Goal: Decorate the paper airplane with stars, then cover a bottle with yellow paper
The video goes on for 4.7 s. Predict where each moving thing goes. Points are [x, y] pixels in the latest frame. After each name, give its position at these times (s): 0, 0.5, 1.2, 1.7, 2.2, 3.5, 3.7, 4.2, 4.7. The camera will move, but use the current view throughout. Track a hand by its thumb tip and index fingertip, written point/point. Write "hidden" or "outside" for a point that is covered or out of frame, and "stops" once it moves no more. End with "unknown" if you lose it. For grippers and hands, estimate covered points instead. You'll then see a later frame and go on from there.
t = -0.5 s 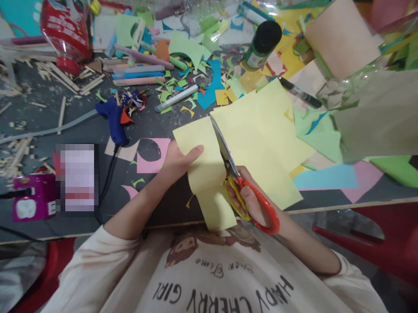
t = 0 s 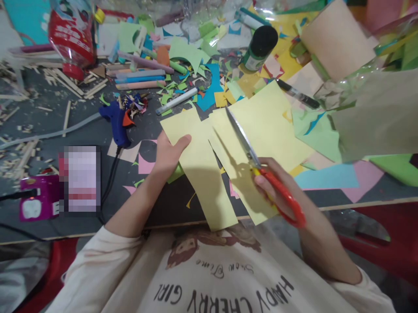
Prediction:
red and yellow scissors: [259, 170] [300, 134] [305, 124] stops
narrow yellow paper strip: [201, 170] [206, 170] [213, 181] stops
wide yellow paper sheet: [251, 156] [251, 156] [263, 156] [266, 150] [259, 154] [259, 149] [264, 149] [265, 147] [271, 149]
clear plastic bottle with white cap: hidden hidden hidden hidden hidden [190, 64] [206, 120] [209, 132] [221, 132]
left hand: [191, 134]/[182, 126] [184, 129]/[166, 108] [193, 137]/[197, 124] [202, 146]/[208, 133] [194, 136]/[197, 131] [173, 93]/[159, 77] [188, 139]/[178, 125] [186, 139]/[191, 132] [185, 130]/[193, 132]
right hand: [250, 176]/[250, 170] [300, 146]/[303, 131] [276, 148]/[282, 144] [277, 132]/[268, 136] [203, 158]/[207, 134] [211, 152]/[203, 142] [213, 148]/[210, 131] [221, 145]/[210, 129] [230, 141]/[222, 135]

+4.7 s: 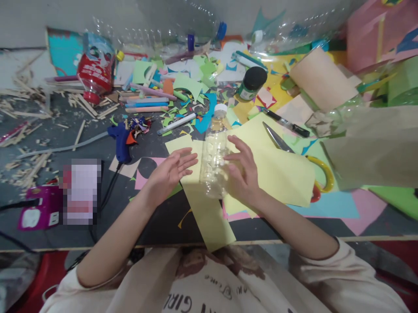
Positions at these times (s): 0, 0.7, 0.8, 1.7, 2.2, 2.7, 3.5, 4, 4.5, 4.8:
wide yellow paper sheet: [263, 175] [262, 172] [262, 171] [241, 168] [248, 169] [238, 160] [243, 164] stops
clear plastic bottle with white cap: [216, 155] [223, 153] [223, 153] [205, 150] [207, 151] [203, 155] [203, 154] [204, 149] stops
left hand: [182, 152]/[190, 152] [205, 168]/[198, 170] [203, 165]/[192, 173] [200, 174]/[198, 146] [206, 195]/[205, 155] [208, 206]/[210, 162] [199, 182]/[206, 158] [200, 182]/[197, 144] unknown
right hand: [223, 164]/[216, 157] [237, 155]/[242, 129] [236, 153]/[237, 131] [214, 168]/[214, 138] [217, 168]/[211, 145] [221, 163]/[216, 155] [211, 178]/[204, 156] [215, 171]/[207, 144] [211, 175]/[208, 140] [211, 175]/[209, 141]

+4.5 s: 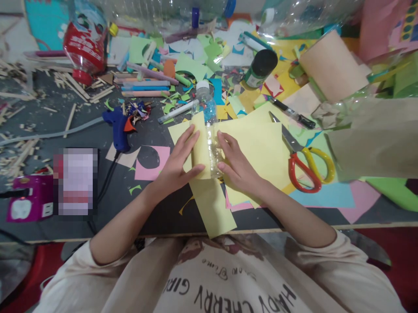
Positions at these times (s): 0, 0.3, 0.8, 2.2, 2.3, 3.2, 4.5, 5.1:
wide yellow paper sheet: [248, 151] [248, 152] [247, 152] [203, 149] [203, 149] [200, 151] [203, 155] [205, 157]
clear plastic bottle with white cap: [210, 135] [210, 135] [211, 135] [210, 132] [210, 132] [206, 132] [201, 131] [197, 134]
right hand: [216, 164]/[213, 128] [216, 164]/[213, 129] [216, 164]/[212, 130] [214, 167]/[202, 147] [213, 169]/[202, 148] [210, 174]/[201, 152] [213, 171]/[203, 149] [214, 173]/[209, 143]

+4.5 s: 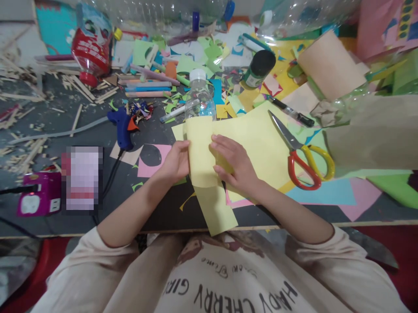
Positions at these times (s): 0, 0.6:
left hand: [197, 143]/[210, 132] [201, 150]/[207, 138]

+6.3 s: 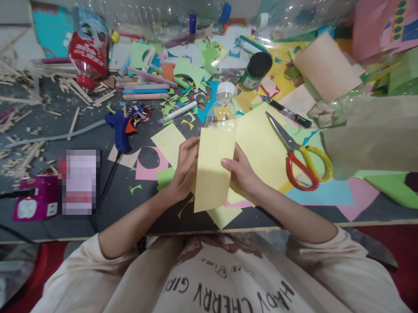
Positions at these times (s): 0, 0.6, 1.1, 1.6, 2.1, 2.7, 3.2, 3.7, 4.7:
wide yellow paper sheet: [214, 165] [224, 165] [240, 170] [246, 169] [229, 133] [230, 129] [235, 124] stops
clear plastic bottle with white cap: [217, 142] [214, 144] [217, 150] [229, 167] [224, 157] [228, 156] [234, 151] stops
blue hot glue gun: [120, 128] [120, 128] [120, 128] [120, 128] [120, 128] [120, 128] [120, 120] [123, 102] [169, 138]
left hand: [200, 164]/[203, 147] [209, 171]/[216, 162] [210, 169]/[225, 166] [217, 177]/[227, 156] [232, 149]/[207, 141] [162, 129]/[158, 129] [138, 132]/[116, 128] [138, 130]/[114, 114] [161, 150]/[149, 150]
right hand: [218, 160]/[217, 144] [225, 147]/[216, 145] [229, 147]/[213, 151] [220, 160]/[213, 170] [229, 151]/[215, 141] [233, 143]/[220, 139] [241, 137]/[225, 137] [244, 131]/[227, 133] [241, 132]/[229, 131]

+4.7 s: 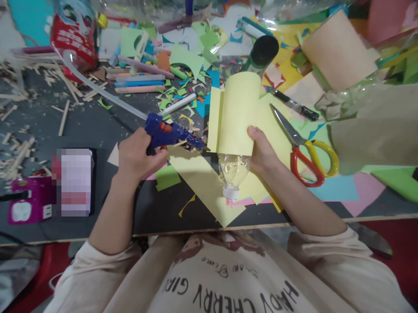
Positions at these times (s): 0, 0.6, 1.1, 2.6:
wide yellow paper sheet: [237, 115] [231, 122] [226, 128] [235, 116]
clear plastic bottle with white cap: [236, 145] [234, 150] [234, 155] [236, 146]
blue hot glue gun: [167, 135] [161, 129] [150, 117] [164, 136]
left hand: [159, 148]/[146, 147] [155, 145]/[147, 145] [146, 137]/[142, 138] [160, 150]/[156, 141]
right hand: [245, 127]/[230, 126] [241, 132]/[227, 128] [238, 139]/[223, 134] [243, 130]/[229, 121]

